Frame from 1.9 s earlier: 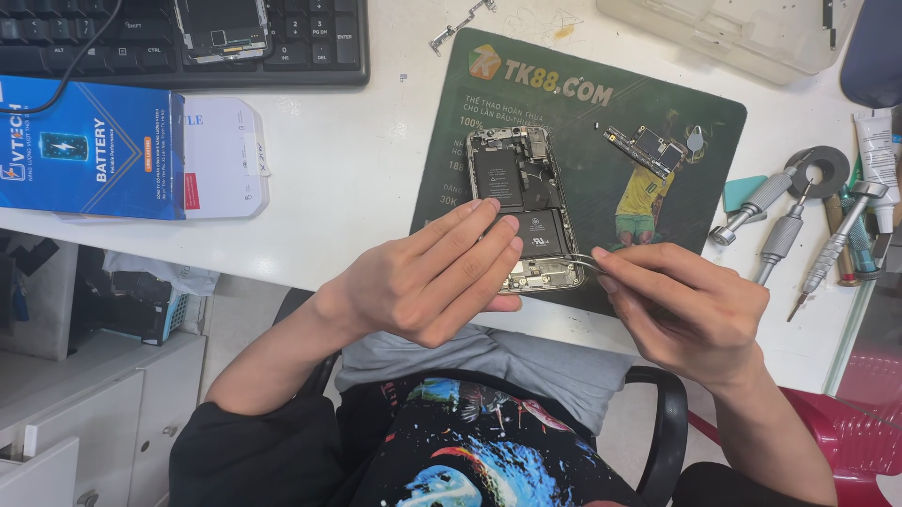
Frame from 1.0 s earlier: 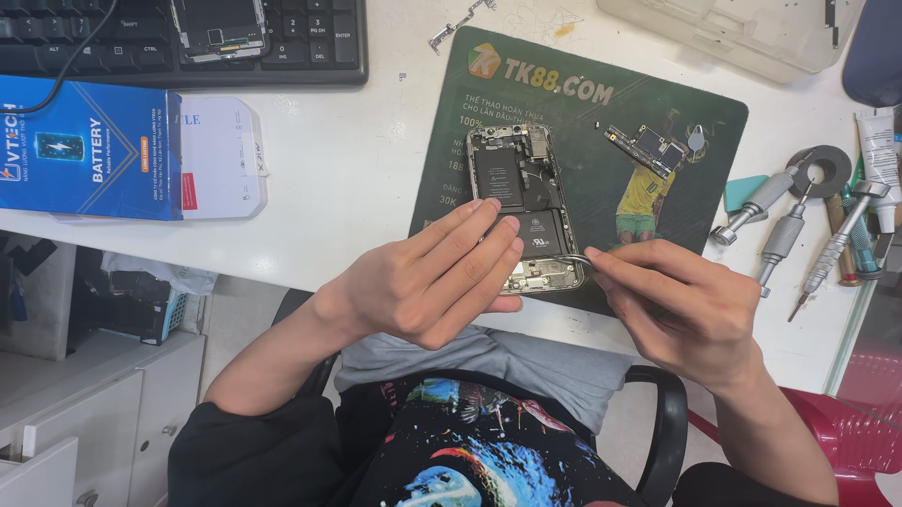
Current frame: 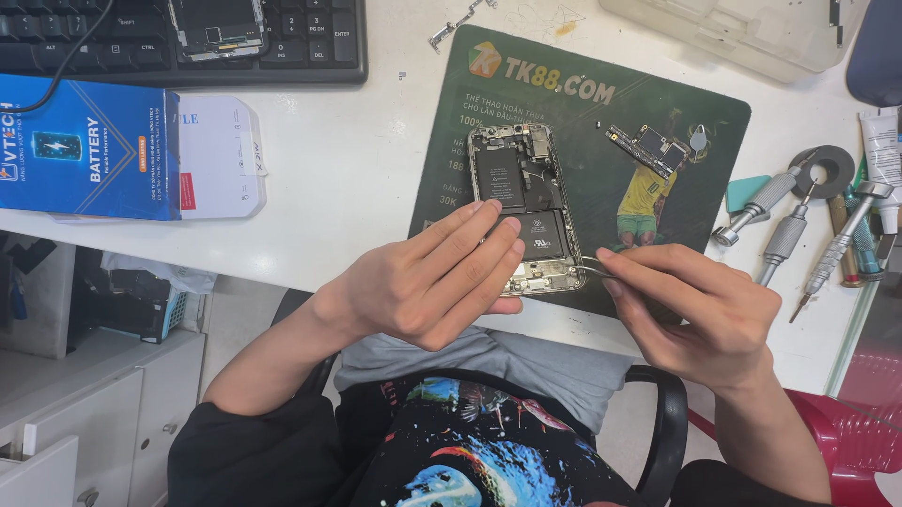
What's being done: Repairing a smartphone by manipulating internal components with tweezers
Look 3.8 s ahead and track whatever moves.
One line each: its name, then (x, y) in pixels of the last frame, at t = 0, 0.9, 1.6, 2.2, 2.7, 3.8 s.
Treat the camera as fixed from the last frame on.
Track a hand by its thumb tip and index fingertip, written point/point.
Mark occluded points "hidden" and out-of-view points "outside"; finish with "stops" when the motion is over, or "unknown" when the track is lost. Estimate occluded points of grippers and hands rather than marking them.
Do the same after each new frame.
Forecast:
opened smartphone chassis with battery: (526, 208) (514, 190) (517, 195) (517, 195) (517, 195) (536, 248)
curved metal tweezers: (603, 269) (595, 271) (625, 260) (601, 284) (625, 268) (616, 279)
left hand: (530, 307)/(516, 245) (526, 305)/(505, 238) (495, 283)/(456, 292) (564, 273)/(568, 275) (484, 238)/(480, 266) (519, 341)/(507, 278)
right hand: (614, 272)/(605, 260) (605, 278)/(603, 265) (631, 272)/(636, 256) (609, 291)/(609, 274) (633, 278)/(635, 263) (621, 294)/(636, 267)

